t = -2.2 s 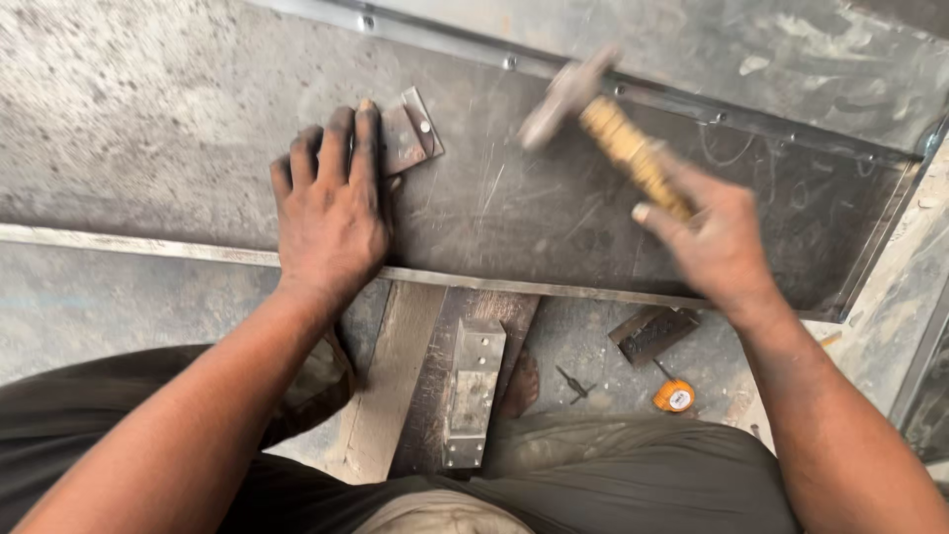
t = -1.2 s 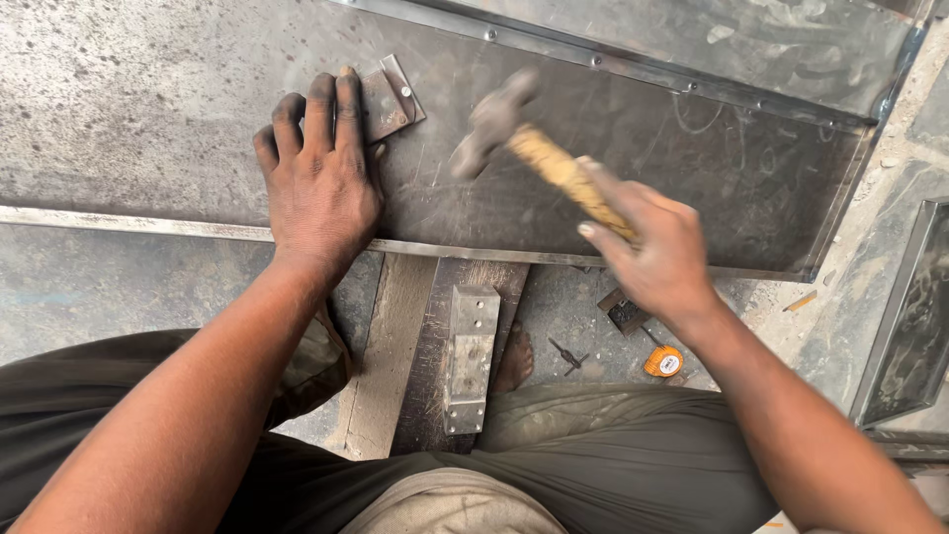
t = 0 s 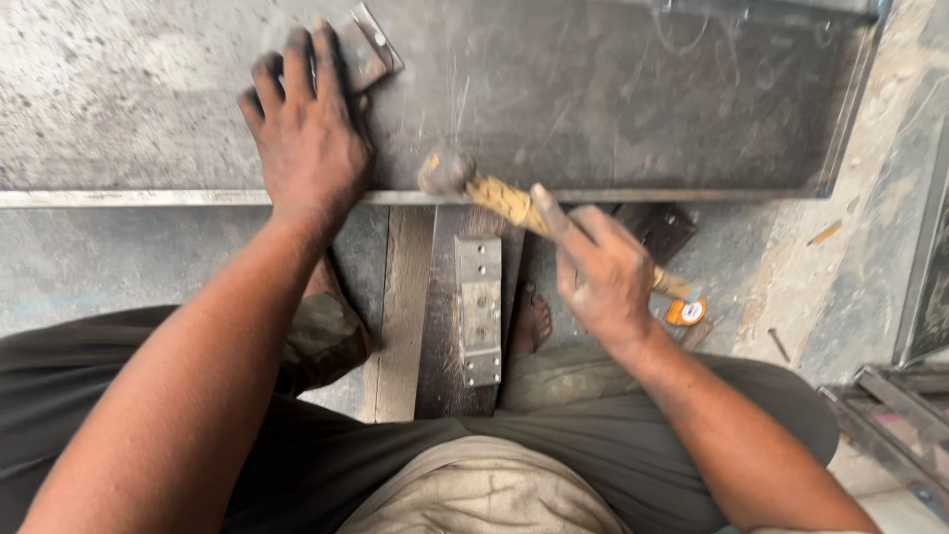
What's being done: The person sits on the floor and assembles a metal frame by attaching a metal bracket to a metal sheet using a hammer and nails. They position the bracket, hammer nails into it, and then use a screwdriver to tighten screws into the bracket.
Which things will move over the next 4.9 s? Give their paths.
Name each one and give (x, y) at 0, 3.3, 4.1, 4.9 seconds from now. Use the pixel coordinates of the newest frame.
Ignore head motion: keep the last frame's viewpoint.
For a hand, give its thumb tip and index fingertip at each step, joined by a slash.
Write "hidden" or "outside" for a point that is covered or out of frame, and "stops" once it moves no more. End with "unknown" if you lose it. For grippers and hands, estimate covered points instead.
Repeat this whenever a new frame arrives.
hammer with yellow wooden handle: (522, 209) (584, 290) (563, 316) (563, 316)
small metal hinge bracket: (365, 50) (449, 148) (448, 148) (402, 138)
left hand: (352, 99)/(315, 25) (410, 181)/(436, 130) (407, 192)/(435, 121) (393, 179)/(402, 127)
right hand: (560, 240)/(535, 190) (596, 305)/(587, 272) (556, 298)/(566, 260) (898, 407)/(892, 400)

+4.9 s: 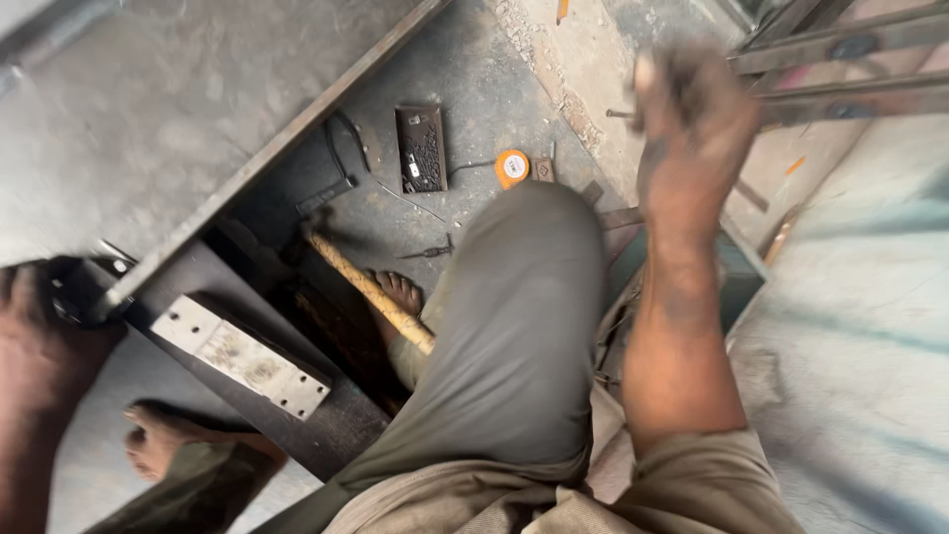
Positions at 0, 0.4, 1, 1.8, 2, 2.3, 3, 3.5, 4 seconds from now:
small metal hinge bracket: (92, 285) (83, 287) (115, 274) (152, 256) (155, 257) (156, 255) (158, 257) (154, 263) (145, 267)
thin metal scriber rod: hidden hidden hidden (169, 220) (141, 229) (146, 224) (131, 266) (145, 287) (139, 255)
left hand: (129, 317)/(79, 278) (125, 332)/(74, 271) (65, 278)/(101, 255) (126, 237)/(128, 220) (132, 241)/(133, 209) (134, 239)/(135, 207) (146, 230)/(138, 197) (142, 235)/(137, 213) (132, 241)/(135, 235)
right hand: (620, 98)/(625, 95) (461, 269)/(465, 265) (491, 260)/(493, 254) (159, 252)/(147, 235) (121, 256)/(124, 240) (131, 246)/(141, 232) (139, 272)/(122, 260) (156, 291)/(134, 285) (144, 261)/(147, 254)

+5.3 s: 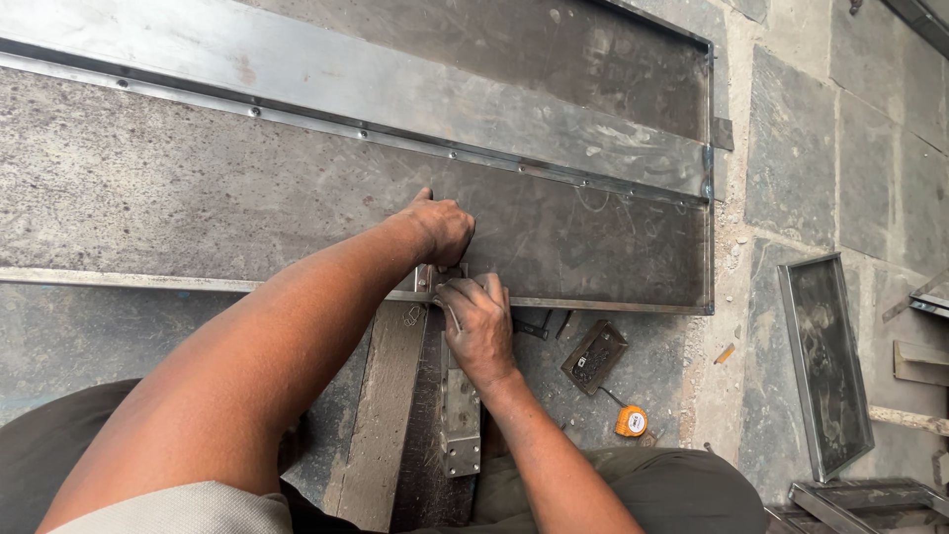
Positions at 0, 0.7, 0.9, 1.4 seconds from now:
thin metal scriber rod: (448, 309) (458, 286) (466, 273) (450, 311)

